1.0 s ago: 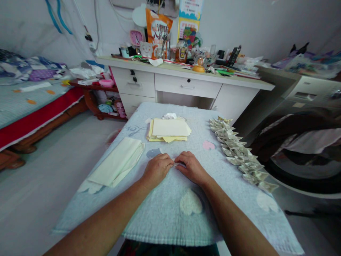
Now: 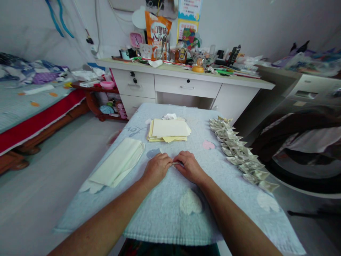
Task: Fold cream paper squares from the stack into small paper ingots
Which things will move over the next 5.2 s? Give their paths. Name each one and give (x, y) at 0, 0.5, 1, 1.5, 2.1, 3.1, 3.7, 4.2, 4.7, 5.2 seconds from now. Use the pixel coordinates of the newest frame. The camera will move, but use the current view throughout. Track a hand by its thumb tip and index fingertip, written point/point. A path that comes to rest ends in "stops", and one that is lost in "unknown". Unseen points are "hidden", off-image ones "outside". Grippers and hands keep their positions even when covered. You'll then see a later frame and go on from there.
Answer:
right hand: (175, 165)/(174, 164) (175, 163)/(173, 165) (175, 162)/(174, 163) (178, 163)/(177, 163) (177, 160)/(177, 162) (176, 160)/(178, 158) (176, 163)/(177, 163) (177, 162)/(177, 162) (175, 163)/(176, 160) (175, 160)/(177, 165)

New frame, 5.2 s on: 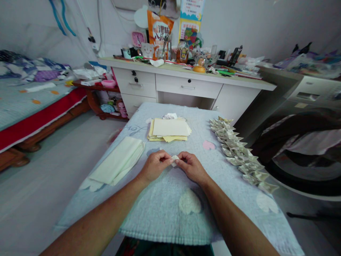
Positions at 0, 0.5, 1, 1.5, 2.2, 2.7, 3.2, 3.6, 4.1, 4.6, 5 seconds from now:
right hand: (175, 160)/(177, 165) (175, 165)/(176, 166) (177, 160)/(179, 167) (172, 166)/(174, 166) (175, 166)/(174, 167) (176, 162)/(177, 161) (181, 163)/(177, 161) (178, 165)/(175, 163) (175, 164)/(174, 165) stops

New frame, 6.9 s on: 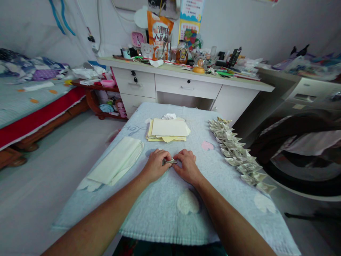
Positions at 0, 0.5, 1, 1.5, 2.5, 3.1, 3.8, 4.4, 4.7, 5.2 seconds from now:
right hand: (173, 165)/(173, 160) (173, 162)/(174, 163) (176, 162)/(176, 160) (175, 160)/(176, 162) (174, 159)/(174, 162) (174, 159)/(176, 161) (175, 158)/(176, 161) (174, 160)/(176, 162) stops

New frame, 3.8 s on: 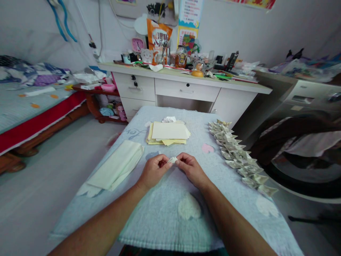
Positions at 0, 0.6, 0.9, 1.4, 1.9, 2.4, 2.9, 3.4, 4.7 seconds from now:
small folded cream paper: (173, 161) (173, 163) (174, 163) (172, 163) (172, 164) (172, 165) (172, 165) (174, 163) (171, 168)
left hand: (172, 163)/(169, 167) (174, 168)/(171, 167) (173, 166)/(171, 168) (174, 166)/(172, 166) (172, 165)/(170, 167) (172, 166)/(170, 167) (172, 166)/(170, 168) (172, 165)/(171, 160) (171, 164)/(173, 167)
right hand: (176, 161)/(177, 164) (174, 164)/(176, 165) (174, 164)/(176, 165) (173, 165)/(175, 167) (172, 167)/(174, 170) (172, 167)/(173, 170) (173, 167)/(174, 171) (175, 164)/(176, 168) (175, 164)/(175, 166)

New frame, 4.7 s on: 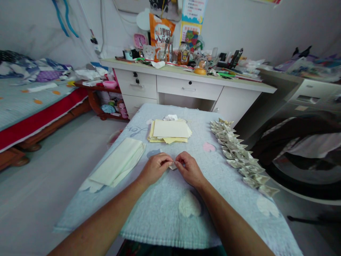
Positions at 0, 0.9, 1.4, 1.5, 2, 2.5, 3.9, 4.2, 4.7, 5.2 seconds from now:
small folded cream paper: (173, 166) (173, 155) (175, 158) (175, 158) (173, 160) stops
left hand: (173, 162)/(174, 166) (167, 151)/(164, 153) (170, 154)/(168, 156) (170, 155)/(168, 156) (172, 160)/(170, 161) (172, 161)/(172, 162) (173, 161)/(171, 163) (170, 156)/(171, 161) (172, 160)/(170, 160) (171, 161)/(171, 155)
right hand: (176, 162)/(176, 165) (181, 156)/(182, 155) (176, 161)/(174, 161) (176, 160)/(176, 162) (175, 162)/(174, 163) (174, 163)/(174, 164) (175, 161)/(176, 164) (177, 160)/(175, 162) (177, 159)/(174, 158) (176, 161)/(177, 162)

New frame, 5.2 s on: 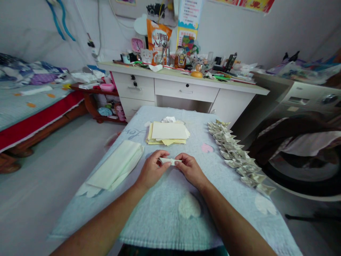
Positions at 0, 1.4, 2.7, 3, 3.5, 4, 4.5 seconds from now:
left hand: (170, 163)/(170, 157) (171, 162)/(174, 159) (169, 164)/(171, 164) stops
right hand: (174, 163)/(175, 164) (176, 162)/(181, 159) (174, 164)/(177, 162) stops

